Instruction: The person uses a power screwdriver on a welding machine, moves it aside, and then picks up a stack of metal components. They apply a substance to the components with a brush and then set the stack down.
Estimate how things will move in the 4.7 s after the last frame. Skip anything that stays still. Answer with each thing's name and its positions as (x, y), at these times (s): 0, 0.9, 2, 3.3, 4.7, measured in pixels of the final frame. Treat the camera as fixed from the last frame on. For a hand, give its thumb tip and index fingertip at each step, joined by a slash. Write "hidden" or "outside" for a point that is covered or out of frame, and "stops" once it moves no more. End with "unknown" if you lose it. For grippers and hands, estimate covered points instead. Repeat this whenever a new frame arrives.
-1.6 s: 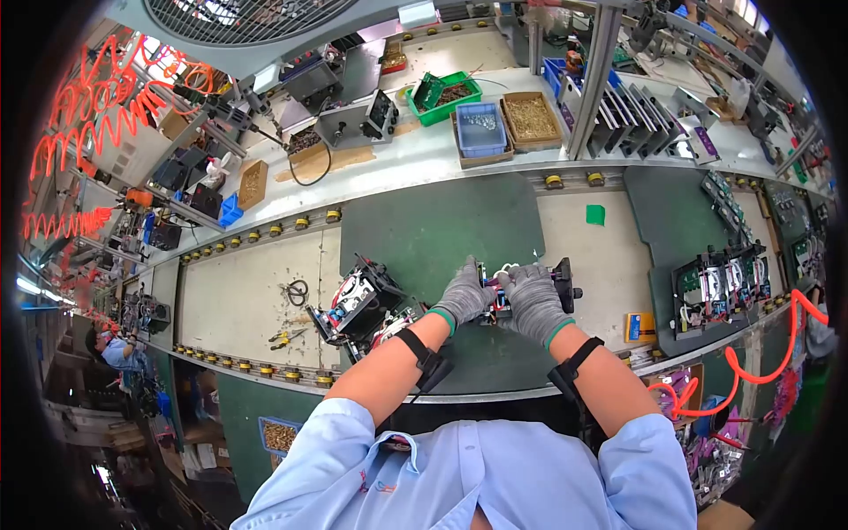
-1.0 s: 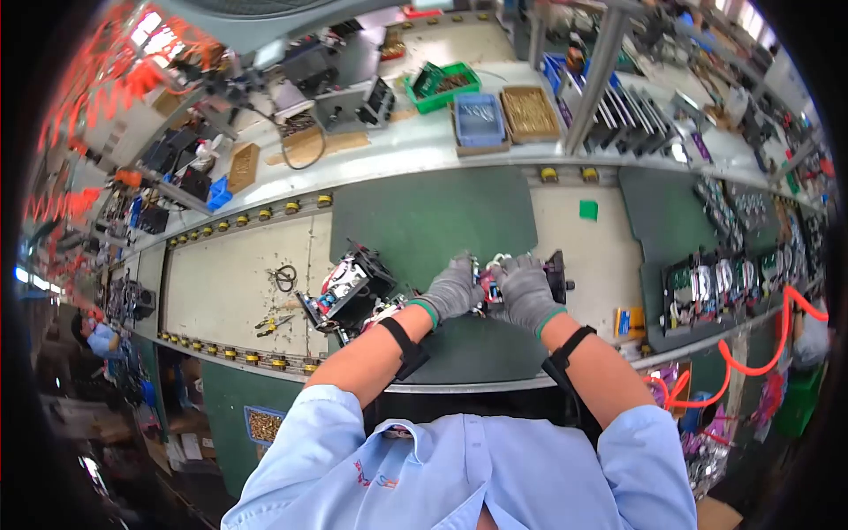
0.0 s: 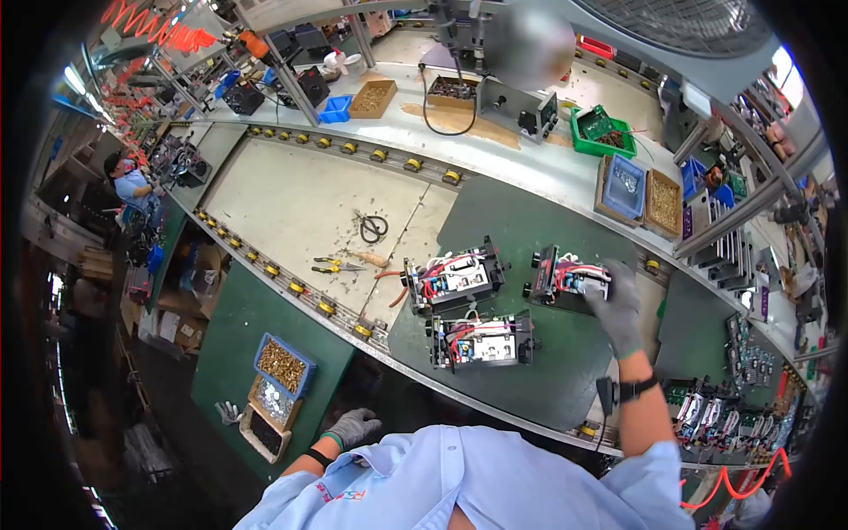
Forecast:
black welding machine chassis with wiring: (571, 280) (425, 216) hidden hidden hidden
dark green conveyor pallet: (517, 291) (405, 245) hidden hidden hidden
dark green conveyor pallet with circuit boards: (716, 358) (716, 358) (716, 358) (649, 363) (523, 312)
left hand: (380, 424)/(373, 416) (273, 387)/(274, 379) (466, 390)/(479, 368) (571, 368)/(568, 366) (397, 390)/(404, 387)
right hand: (589, 297)/(601, 269) (445, 291)/(440, 302) (523, 519)/(525, 514) outside outside

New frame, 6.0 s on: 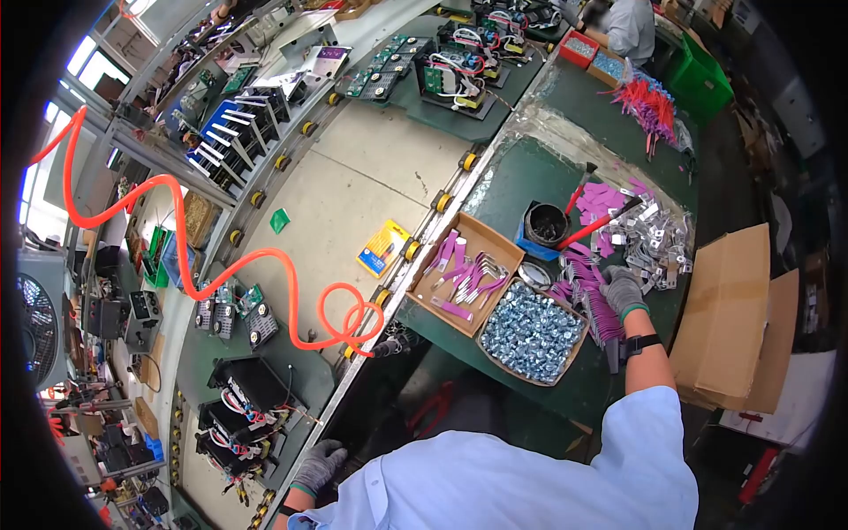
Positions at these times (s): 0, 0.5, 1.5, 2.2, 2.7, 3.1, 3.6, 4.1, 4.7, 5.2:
stack of purple-sleeved metal strips: (592, 276) (592, 276) (592, 276) (584, 272) (582, 272) (586, 269) (609, 259) (488, 367) (358, 425) (264, 419)
left hand: (345, 455)/(341, 449) (347, 451)/(343, 447) (359, 453)/(353, 450) (365, 455)/(360, 448) (373, 457)/(368, 452) (371, 443)/(365, 437) (379, 441)/(371, 427) (484, 399)/(486, 372) (371, 443)/(363, 418) (260, 402)/(267, 398)
right hand: (601, 287)/(605, 274) (598, 254)/(601, 243) (591, 260)/(576, 238) (591, 274)/(580, 249) (587, 276)/(586, 254) (584, 276)/(590, 259) (606, 278)/(617, 259) (472, 392)/(491, 366) (343, 413)/(362, 404) (247, 388)/(260, 403)

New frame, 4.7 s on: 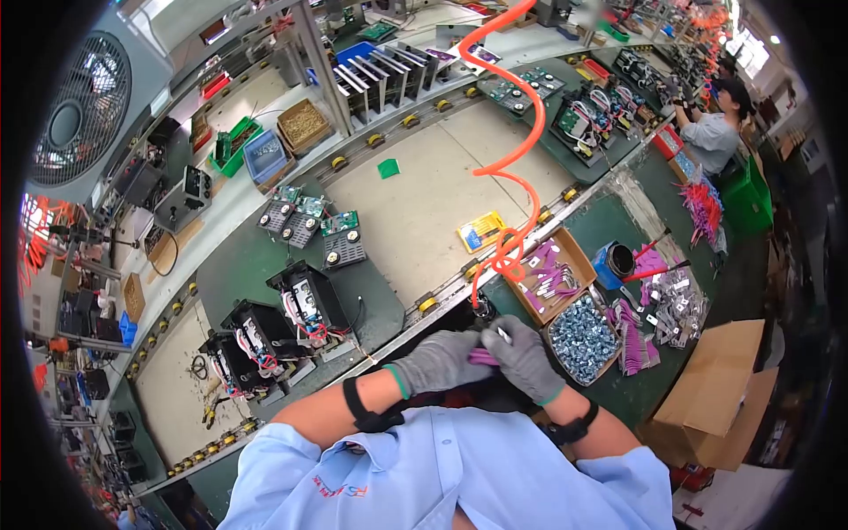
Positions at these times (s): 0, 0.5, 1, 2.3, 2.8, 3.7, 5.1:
stack of purple-sleeved metal strips: (488, 350) (377, 324) (358, 325) (380, 278) (372, 277) (362, 296) (390, 334)
left hand: (488, 371)/(476, 351) (360, 311)/(360, 312) (336, 302)/(348, 307) (355, 244)/(372, 257) (353, 245)/(365, 246) (334, 256)/(353, 260) (388, 289)/(399, 312)
right hand: (485, 333)/(488, 335) (374, 288)/(374, 308) (340, 293)/(347, 315) (385, 299)/(394, 321) (384, 314)/(386, 316) (361, 300)/(371, 310) (642, 287)/(658, 267)

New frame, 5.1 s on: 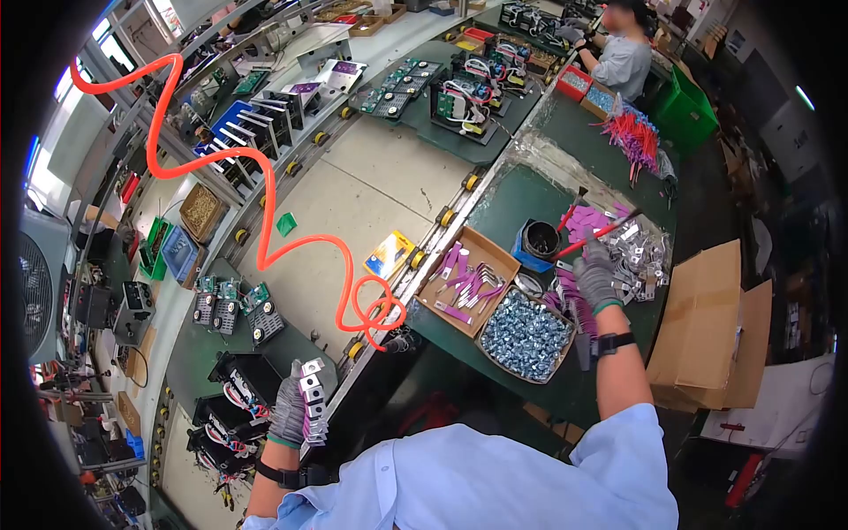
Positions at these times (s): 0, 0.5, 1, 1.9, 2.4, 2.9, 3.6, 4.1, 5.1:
stack of purple-sleeved metal strips: (313, 400) (312, 394) (304, 407) (278, 432) (264, 441) (265, 436) (266, 423) (257, 404) (267, 400)
red-handled brush: (594, 237) (566, 267) (553, 266) (294, 426) (263, 436) (251, 451) (238, 438) (250, 441) (239, 466)
left hand: (294, 361)/(313, 378) (294, 357)/(315, 373) (288, 366)/(309, 378) (263, 393)/(280, 398) (248, 402)/(264, 412) (242, 399)/(263, 409) (242, 387)/(262, 398) (230, 371)/(255, 381) (239, 368)/(259, 375)
right hand: (577, 258)/(589, 230) (556, 259)/(554, 250) (551, 260)/(551, 246) (342, 408)/(338, 392) (302, 413)/(305, 402) (290, 426)/(287, 420) (286, 425)/(283, 419) (298, 423)/(295, 417) (310, 459)/(284, 453)

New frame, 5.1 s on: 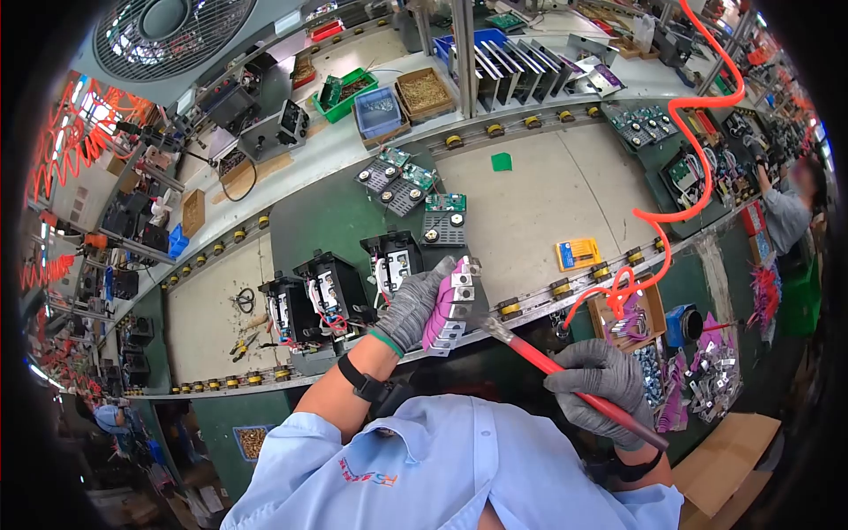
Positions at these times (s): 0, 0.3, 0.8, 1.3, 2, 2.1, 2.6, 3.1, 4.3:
stack of purple-sleeved metal strips: (450, 306) (449, 304) (450, 295) (446, 280) (454, 260) (452, 263) (456, 275) stops
red-handled brush: (567, 379) (567, 384) (545, 388) (567, 374) (517, 301) (516, 301) (516, 300) (522, 297) (514, 289)
left hand: (449, 260)/(457, 278) (446, 257)/(455, 278) (444, 247)/(456, 262) (432, 239)/(444, 257) (423, 218)/(456, 221) (424, 225)/(456, 227) (428, 236)/(454, 237) (430, 236)/(451, 239) (429, 242)/(445, 245)
right hand: (555, 395)/(546, 380) (555, 400)/(550, 386) (535, 402)/(524, 383) (551, 390)/(547, 374) (482, 305)/(498, 281) (480, 308)/(495, 283) (487, 303)/(496, 278) (482, 298)/(490, 276) (475, 281)/(485, 270)

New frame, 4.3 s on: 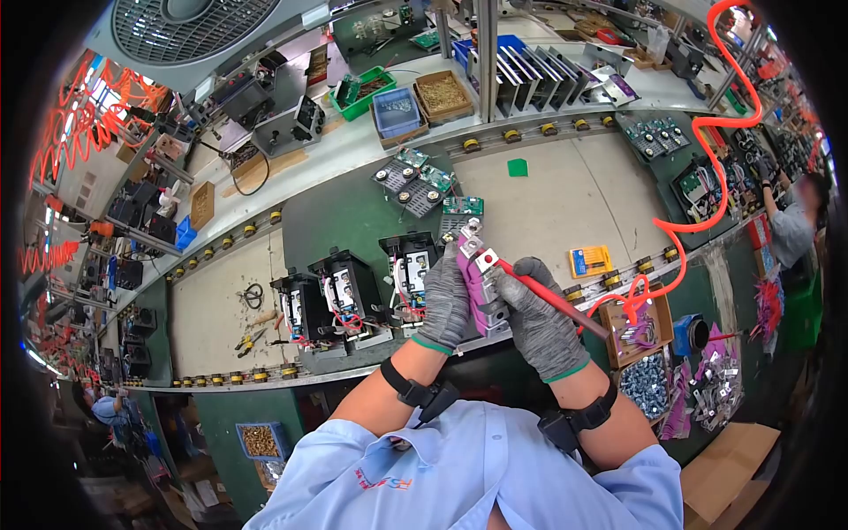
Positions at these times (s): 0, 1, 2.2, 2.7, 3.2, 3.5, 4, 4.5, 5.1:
stack of purple-sleeved metal strips: (481, 280) (470, 280) (508, 283) (515, 269) (470, 281) (479, 287) (485, 315) (484, 312) (501, 289)
red-handled brush: (543, 293) (534, 299) (561, 299) (569, 306) (636, 386) (722, 408) (699, 356) (701, 359) (665, 405)
left hand: (453, 244)/(469, 248) (444, 240)/(465, 253) (498, 249)/(508, 252) (495, 235)/(516, 248) (465, 255)/(480, 259) (482, 262)/(494, 273) (483, 286)/(501, 299) (482, 282)/(490, 294) (499, 247)/(504, 259)
right hand: (505, 284)/(515, 273) (500, 302)/(511, 283) (538, 311)/(546, 283) (543, 316)/(552, 290) (622, 389)/(623, 382) (721, 393)/(719, 387) (695, 350)/(699, 341) (703, 353)/(706, 341) (673, 430)/(678, 408)

